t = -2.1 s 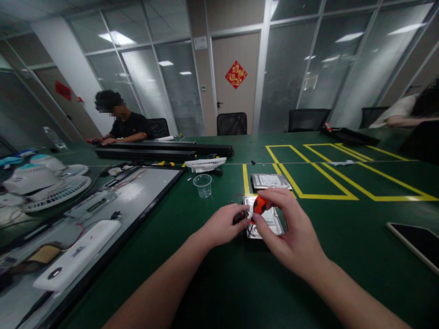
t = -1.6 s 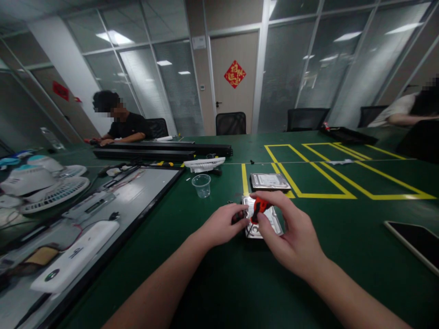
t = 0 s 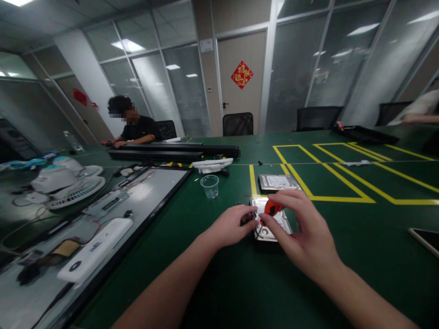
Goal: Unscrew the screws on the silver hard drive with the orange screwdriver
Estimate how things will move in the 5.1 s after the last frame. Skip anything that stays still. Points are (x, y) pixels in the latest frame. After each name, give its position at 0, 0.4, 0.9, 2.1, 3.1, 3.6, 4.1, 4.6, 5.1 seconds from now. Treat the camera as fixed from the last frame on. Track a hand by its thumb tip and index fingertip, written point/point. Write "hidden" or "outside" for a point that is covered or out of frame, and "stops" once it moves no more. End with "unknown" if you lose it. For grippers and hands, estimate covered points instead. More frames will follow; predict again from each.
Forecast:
orange screwdriver: (270, 210) (270, 208) (269, 210) (268, 210) (280, 201) (290, 198) stops
left hand: (260, 223)/(259, 218) (259, 224)/(260, 218) (259, 223)/(261, 217) (259, 223)/(259, 219) (258, 221)/(256, 217) (260, 234)/(255, 231) (255, 243)/(250, 234) (245, 263)/(243, 256) (250, 244)/(251, 245)
right hand: (266, 215)/(266, 199) (269, 215)/(267, 196) (267, 218)/(264, 198) (265, 217)/(265, 196) (274, 213)/(281, 185) (281, 208)/(294, 180) stops

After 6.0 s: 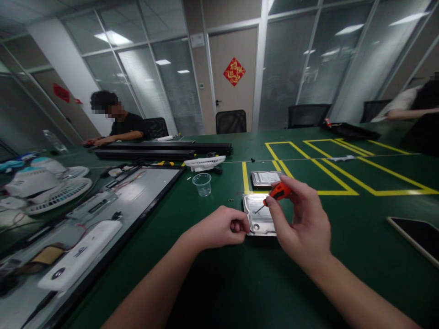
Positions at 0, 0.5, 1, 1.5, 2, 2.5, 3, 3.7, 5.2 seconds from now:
orange screwdriver: (276, 194) (276, 193) (276, 194) (276, 193) (276, 194) (276, 194) (277, 195) (274, 197) (261, 202)
left hand: (241, 238)/(248, 239) (245, 235)/(250, 237) (247, 236)/(251, 239) (249, 235)/(252, 237) (253, 237)/(251, 236) (252, 237)/(250, 232) (253, 236)/(249, 232) (253, 235)/(250, 231) (249, 217)/(247, 216)
right hand: (268, 203)/(278, 176) (269, 202)/(278, 176) (268, 203)/(278, 176) (269, 202)/(278, 177) (268, 203)/(277, 177) (269, 203)/(277, 177) (269, 203)/(277, 177) (267, 206)/(274, 180) (259, 207)/(257, 187)

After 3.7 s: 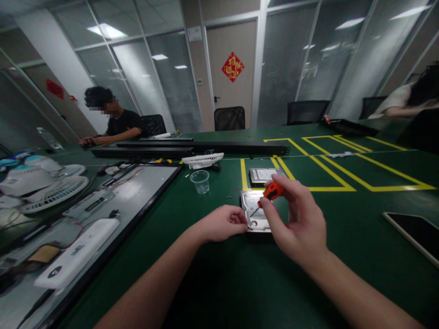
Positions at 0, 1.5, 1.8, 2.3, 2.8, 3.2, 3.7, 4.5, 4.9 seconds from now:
orange screwdriver: (270, 194) (258, 199) (258, 198) (257, 198) (258, 197) (265, 192) (266, 191) (275, 188) (275, 188)
left hand: (250, 231)/(247, 228) (247, 214)/(245, 212) (250, 217)/(248, 214) (253, 221)/(254, 219) (248, 215)/(249, 217) (240, 234)/(241, 226) (241, 228)/(243, 228) (247, 229)/(250, 229) (246, 230)/(249, 232)
right hand: (263, 203)/(271, 176) (255, 204)/(254, 183) (255, 204)/(252, 181) (255, 204)/(253, 179) (255, 203)/(255, 181) (261, 200)/(265, 176) (262, 199)/(267, 174) (268, 195)/(279, 170) (268, 195)/(277, 171)

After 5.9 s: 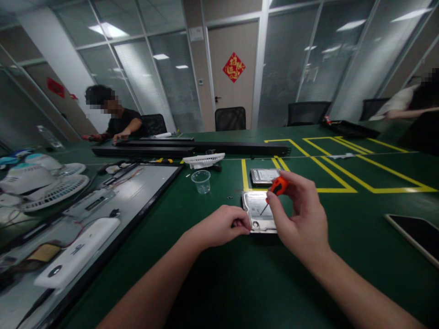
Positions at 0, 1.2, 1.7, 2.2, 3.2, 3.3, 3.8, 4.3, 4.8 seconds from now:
orange screwdriver: (276, 189) (276, 190) (276, 190) (275, 190) (265, 196) (264, 196) (262, 197) stops
left hand: (248, 234)/(249, 234) (246, 233)/(250, 233) (248, 235)/(249, 233) (248, 236)/(249, 233) (248, 239)/(247, 231) (248, 239)/(247, 231) (248, 238)/(247, 232) (249, 239)/(247, 232) (249, 219)/(248, 218)
right hand: (269, 196)/(277, 172) (269, 196)/(277, 173) (268, 197)/(277, 173) (269, 197)/(276, 173) (261, 203)/(265, 180) (260, 204)/(264, 180) (258, 205)/(261, 182) (258, 204)/(261, 181) (259, 202)/(257, 178)

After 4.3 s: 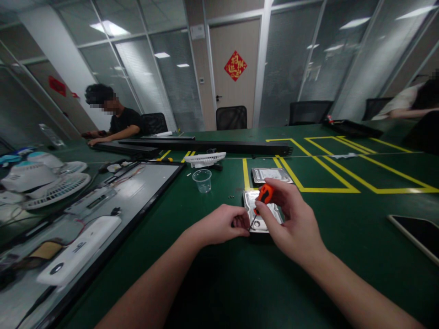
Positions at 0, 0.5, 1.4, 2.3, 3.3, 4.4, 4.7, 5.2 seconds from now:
left hand: (250, 238)/(248, 232) (250, 219)/(249, 218) (255, 221)/(255, 223) (247, 215)/(251, 209) stops

